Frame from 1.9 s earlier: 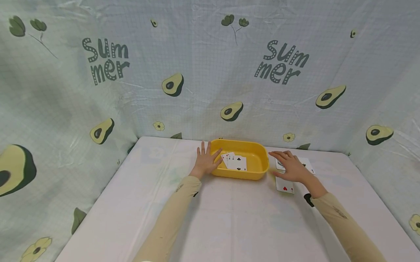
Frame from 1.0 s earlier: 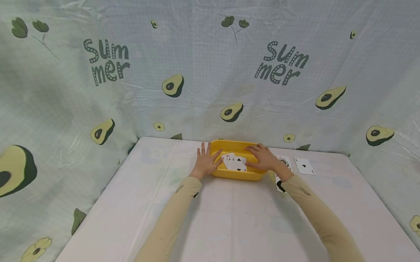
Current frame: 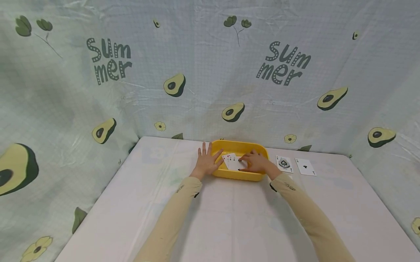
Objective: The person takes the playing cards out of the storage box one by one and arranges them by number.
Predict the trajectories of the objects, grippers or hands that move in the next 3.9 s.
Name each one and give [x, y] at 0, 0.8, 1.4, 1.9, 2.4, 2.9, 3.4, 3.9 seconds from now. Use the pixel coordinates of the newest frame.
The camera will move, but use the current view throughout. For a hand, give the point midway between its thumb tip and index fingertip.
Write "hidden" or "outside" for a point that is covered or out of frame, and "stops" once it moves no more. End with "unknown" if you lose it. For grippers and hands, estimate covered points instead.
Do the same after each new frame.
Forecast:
two of clubs playing card: [239, 164] [240, 165] [241, 163] [242, 162] [244, 159] [251, 158] [263, 157] [274, 162]
right hand: [237, 166] [240, 165] [240, 163] [241, 162] [243, 160] [250, 159] [263, 158] [274, 164]

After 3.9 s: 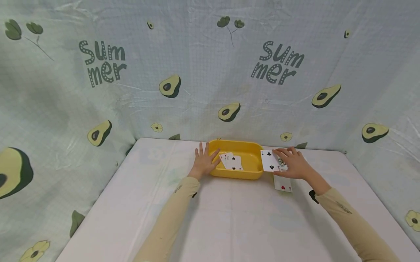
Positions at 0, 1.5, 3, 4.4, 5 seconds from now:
two of clubs playing card: [270, 161] [305, 180] [308, 184] stops
right hand: [270, 162] [304, 182] [308, 185] [282, 168] [267, 162]

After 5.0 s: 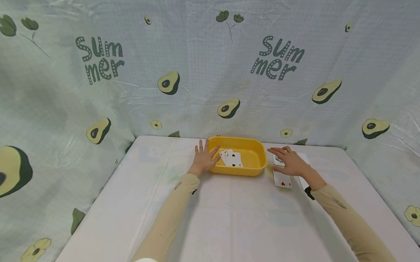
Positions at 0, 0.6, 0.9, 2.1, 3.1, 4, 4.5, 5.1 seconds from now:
two of spades playing card: [234, 159] [234, 159] [234, 159] [232, 160] [233, 160] [235, 158] [236, 155] [242, 155]
right hand: [267, 159] [249, 155] [242, 155] [231, 158] [234, 161] [235, 158] [236, 156] [242, 155]

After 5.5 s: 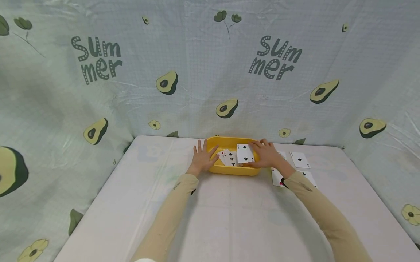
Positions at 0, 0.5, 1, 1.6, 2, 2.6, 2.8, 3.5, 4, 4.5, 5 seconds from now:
two of spades playing card: [245, 153] [258, 154] [273, 159] [292, 166] [303, 169] [323, 173] [327, 174] [331, 181] stops
right hand: [245, 154] [258, 155] [273, 160] [293, 167] [304, 171] [323, 174] [326, 175] [331, 182] [329, 182] [328, 182] [326, 175]

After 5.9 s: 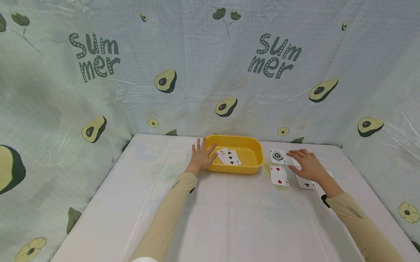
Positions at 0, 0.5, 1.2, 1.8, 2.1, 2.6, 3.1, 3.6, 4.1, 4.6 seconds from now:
right hand: [285, 161] [260, 159] [241, 157] [230, 157] [229, 159] [232, 158] [232, 160] [231, 159] [232, 158] [235, 157]

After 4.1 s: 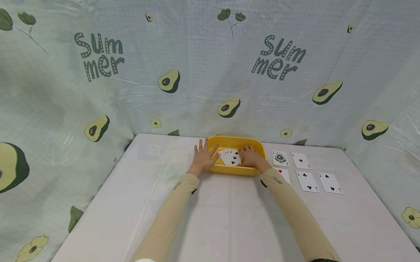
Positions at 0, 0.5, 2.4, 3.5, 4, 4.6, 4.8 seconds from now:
three of clubs playing card: [234, 158] [237, 157] [257, 161] [278, 187] [283, 194] [285, 201] [286, 202]
right hand: [235, 159] [238, 158] [259, 162] [280, 189] [285, 197] [286, 203] [286, 204]

